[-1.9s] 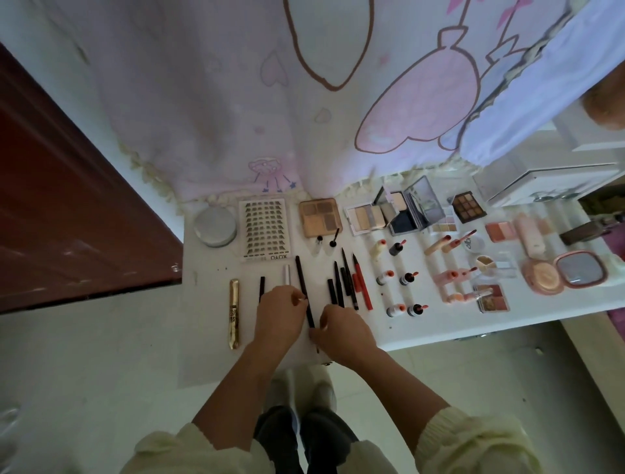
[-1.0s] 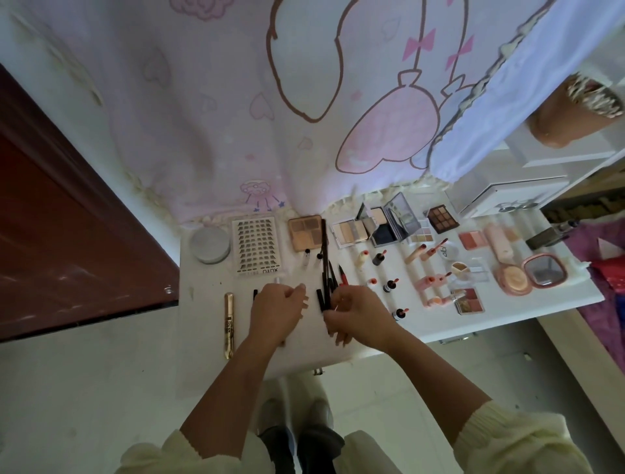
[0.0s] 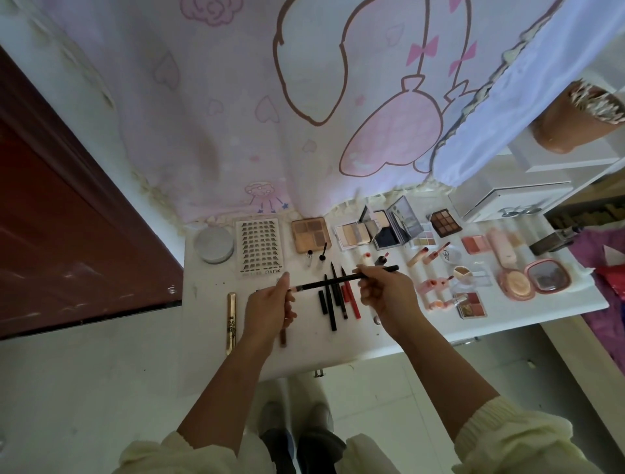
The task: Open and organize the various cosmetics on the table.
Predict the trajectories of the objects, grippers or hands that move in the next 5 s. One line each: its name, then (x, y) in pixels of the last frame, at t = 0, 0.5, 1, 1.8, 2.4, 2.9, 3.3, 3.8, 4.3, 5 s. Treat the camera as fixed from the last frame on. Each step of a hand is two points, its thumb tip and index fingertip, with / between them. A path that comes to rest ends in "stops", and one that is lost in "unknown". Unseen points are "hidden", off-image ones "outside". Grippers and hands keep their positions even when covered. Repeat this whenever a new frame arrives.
long black makeup pencil: (342, 280) (317, 292) (316, 315) (332, 319) (322, 315) (318, 312) (315, 312) (315, 314) (311, 330) (311, 330)
red-brown lip gloss with silver cap: (283, 334) (283, 334) (283, 334) (283, 334) (283, 334) (283, 334) (283, 334) (283, 334) (283, 334) (260, 303)
left hand: (288, 272)/(295, 298) (273, 267)/(267, 275) (277, 270)/(283, 269) (305, 301)/(302, 304) (310, 306)/(306, 304) (312, 307)/(305, 303) (305, 307)/(305, 306) (301, 302)/(301, 304) (278, 313)/(276, 313) (282, 339)/(274, 340)
right hand: (360, 270)/(353, 273) (335, 297)/(330, 296) (323, 325)/(314, 329) (332, 330)/(334, 337) (320, 331)/(326, 336) (314, 324)/(317, 318) (314, 320)/(316, 308) (312, 317)/(316, 308) (295, 297)/(299, 296) (273, 305)/(288, 306)

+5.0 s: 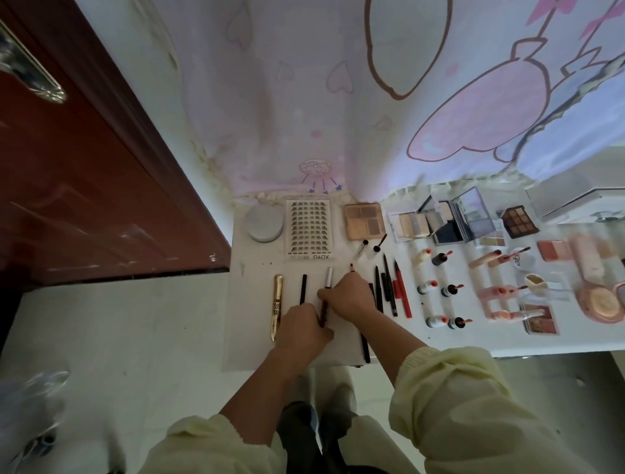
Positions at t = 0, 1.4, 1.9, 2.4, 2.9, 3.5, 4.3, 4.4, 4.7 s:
red-brown lip gloss with silver cap: (325, 303) (361, 334) (367, 337) (372, 336) (368, 330) (353, 317) (331, 320) (331, 319) (328, 309)
left hand: (327, 330)/(319, 331) (346, 290)/(351, 317) (351, 295)/(356, 321) (354, 298)/(359, 322) (348, 294)/(354, 319) (336, 290)/(345, 314) (338, 314)/(336, 318) (338, 312)/(335, 322) (336, 310)/(327, 328)
right hand: (320, 293)/(336, 297) (356, 270)/(369, 296) (362, 285)/(367, 292) (363, 287)/(372, 298) (356, 283)/(364, 300) (354, 279)/(356, 281) (323, 278)/(336, 275) (323, 278)/(332, 269) (316, 279)/(332, 266)

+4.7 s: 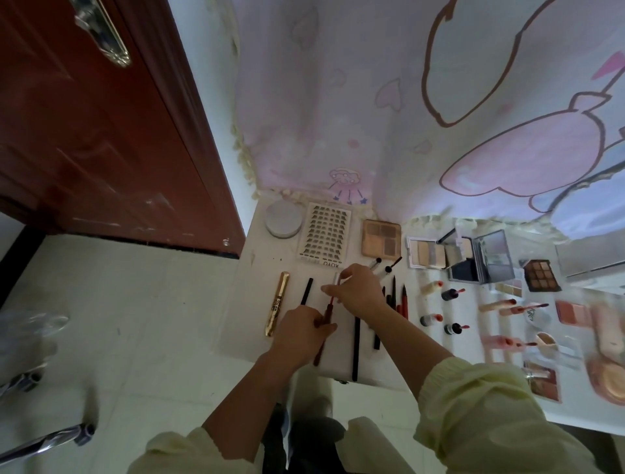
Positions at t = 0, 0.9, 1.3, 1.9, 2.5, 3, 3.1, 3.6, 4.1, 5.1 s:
red-brown lip gloss with silver cap: (327, 316) (330, 315) (329, 318) (323, 328) stops
slim black eyeliner pen: (307, 292) (307, 292) (307, 292) (302, 305) (300, 302) (307, 297) (311, 301) (333, 334) (354, 347) (289, 303)
left hand: (334, 320)/(321, 336) (333, 319)/(324, 319) (342, 327)/(324, 318) (302, 307)/(291, 302) (304, 310)/(296, 315) (304, 287)/(318, 304) (306, 296)/(321, 310) (330, 325)/(337, 347) (352, 340)/(359, 363) (298, 299)/(307, 286)
right hand: (322, 284)/(339, 276) (330, 282)/(344, 275) (332, 285)/(343, 275) (308, 278)/(319, 290) (304, 280)/(311, 293) (323, 271)/(327, 280) (326, 273)/(327, 281) (340, 311)/(333, 323) (357, 327)/(355, 343) (316, 268)/(315, 275)

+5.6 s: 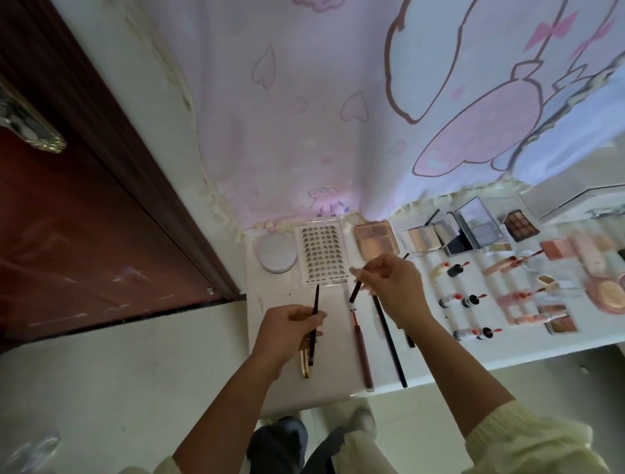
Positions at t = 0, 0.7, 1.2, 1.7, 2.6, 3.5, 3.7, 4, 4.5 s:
slim black eyeliner pen: (313, 326) (331, 334) (338, 342) stops
short black eyeliner cap: (355, 291) (346, 329) stops
gold mascara tube: (305, 358) (305, 358) (305, 358) (305, 358) (290, 328) (316, 313) (317, 314) (320, 318) (332, 315)
left hand: (324, 314)/(322, 312) (333, 325)/(324, 306) (328, 325)/(324, 307) (308, 328)/(296, 336) (297, 333)/(299, 334) (310, 313)/(306, 321) (309, 311)/(304, 322) (311, 310)/(306, 319) (324, 312)/(318, 320)
right hand: (352, 268)/(364, 274) (338, 306)/(345, 309) (350, 312)/(343, 311) (325, 309)/(326, 315) (305, 300)/(309, 315) (322, 277)/(338, 298) (330, 293)/(336, 294) (330, 279)/(342, 300) (342, 287)/(350, 298)

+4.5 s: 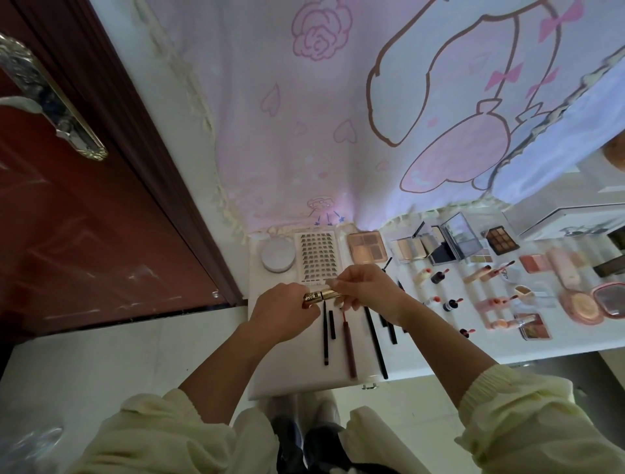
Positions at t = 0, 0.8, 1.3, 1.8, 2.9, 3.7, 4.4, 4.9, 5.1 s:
gold mascara tube: (314, 297) (319, 289) (318, 289) (317, 284) (305, 286) (299, 300) (300, 335) stops
left hand: (313, 303)/(306, 310) (312, 280)/(313, 301) (313, 281)/(313, 301) (312, 275)/(312, 296) (298, 277)/(304, 301) (293, 296)/(299, 312) (307, 339)/(294, 351) (314, 335)/(296, 346) (311, 334)/(291, 346)
right hand: (328, 281)/(335, 291) (333, 280)/(333, 278) (327, 270)/(335, 286) (330, 272)/(334, 277) (319, 266)/(320, 267) (307, 272)/(315, 267) (294, 298)/(302, 298) (296, 302)/(303, 296) (295, 300)/(303, 293)

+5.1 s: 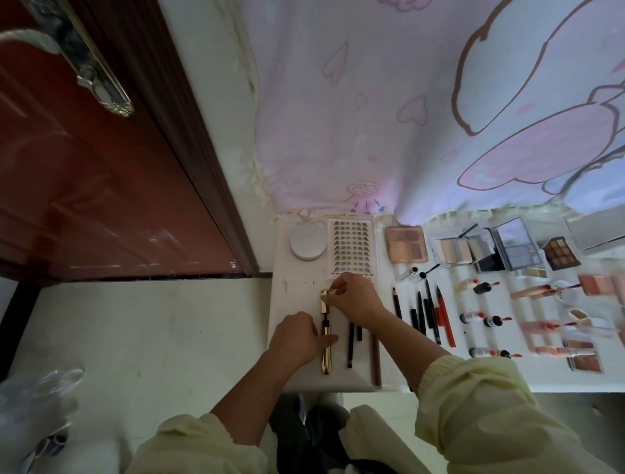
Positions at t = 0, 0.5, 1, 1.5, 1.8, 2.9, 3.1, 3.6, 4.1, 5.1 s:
tan makeup palette with clear lid: (406, 244) (406, 244) (406, 244) (410, 243) (410, 242) (424, 226) (438, 208) (437, 196) (440, 210) (429, 196)
left hand: (337, 333)/(315, 344) (334, 309)/(314, 318) (382, 250)/(378, 251) (409, 257)/(402, 221) (407, 260)/(401, 217) (422, 225)/(421, 215) (434, 191)/(436, 186) (425, 161)/(431, 175) (433, 165)/(445, 171) (443, 166)/(412, 160)
right hand: (323, 294)/(331, 286) (338, 278)/(345, 270) (427, 233)/(428, 235) (416, 246)/(435, 249) (419, 243)/(431, 249) (439, 229)/(444, 223) (460, 203)/(457, 204) (461, 193)/(442, 207) (456, 208)/(443, 221) (431, 205)/(432, 209)

